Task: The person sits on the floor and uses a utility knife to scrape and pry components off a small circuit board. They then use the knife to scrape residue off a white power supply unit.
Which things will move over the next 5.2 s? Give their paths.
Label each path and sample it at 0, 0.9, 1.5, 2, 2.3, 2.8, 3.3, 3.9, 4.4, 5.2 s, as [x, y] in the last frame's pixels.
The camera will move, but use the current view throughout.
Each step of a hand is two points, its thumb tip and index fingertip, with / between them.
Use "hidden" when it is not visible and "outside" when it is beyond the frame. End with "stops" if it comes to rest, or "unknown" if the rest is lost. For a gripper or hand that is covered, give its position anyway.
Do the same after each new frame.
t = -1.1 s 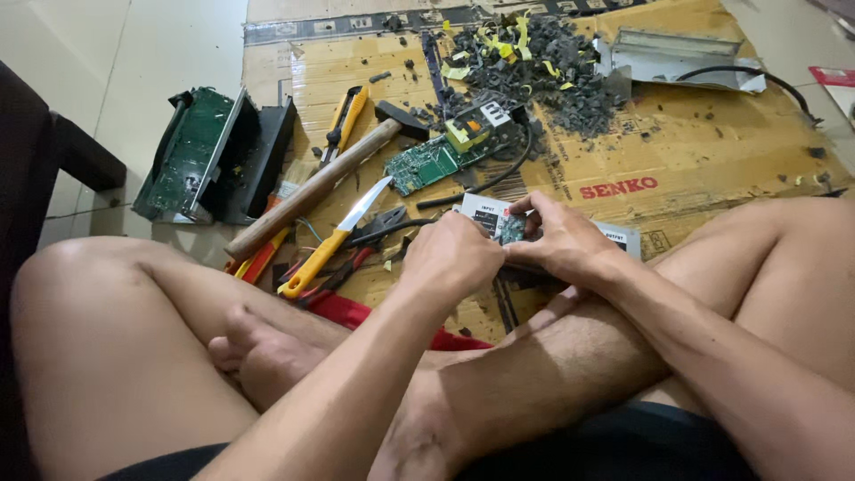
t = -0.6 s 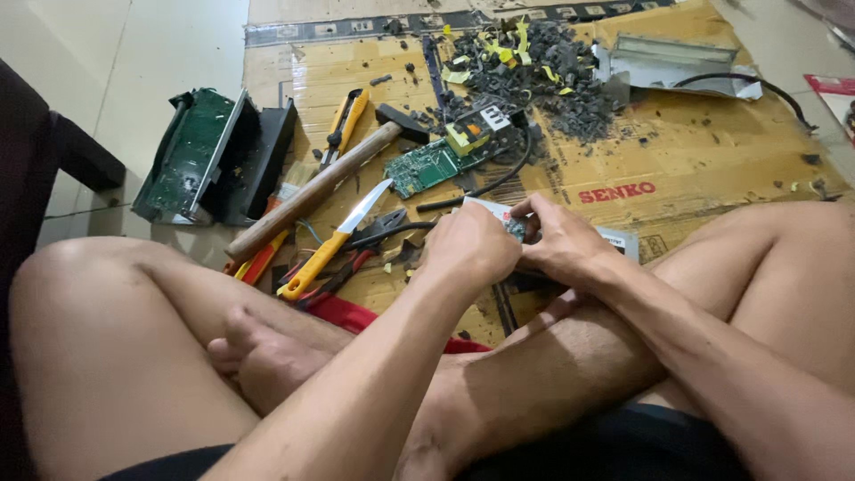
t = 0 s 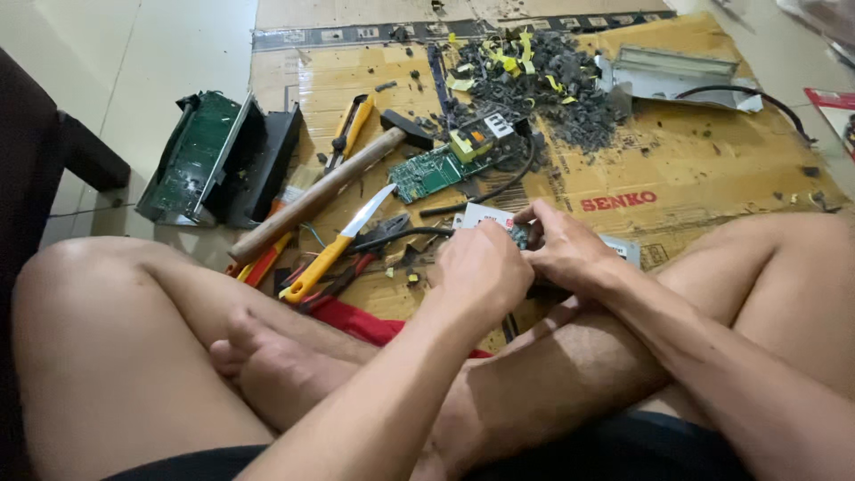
small green circuit board: [520, 237] [518, 235] [521, 241] [520, 238] [518, 240] [516, 240] [509, 240] [510, 239] [515, 221] [501, 233]
small metal screwdriver: hidden hidden hidden hidden hidden [509, 252] hidden hidden [416, 257] [414, 266]
left hand: [525, 251]/[494, 252] [514, 257]/[507, 269] [495, 253]/[494, 256] [488, 262]/[488, 271] [491, 270]/[506, 278] [498, 263]/[511, 264] [482, 258]/[473, 264] [481, 261]/[494, 262] [403, 274]/[405, 275] [367, 265]/[365, 250]
right hand: [512, 263]/[517, 224] [509, 259]/[515, 220] [526, 259]/[531, 236] [525, 252]/[527, 238] [524, 253]/[529, 236] [522, 252]/[527, 235] [515, 256]/[516, 236] [513, 256]/[517, 238] [518, 238]/[528, 231] [525, 255]/[524, 238]

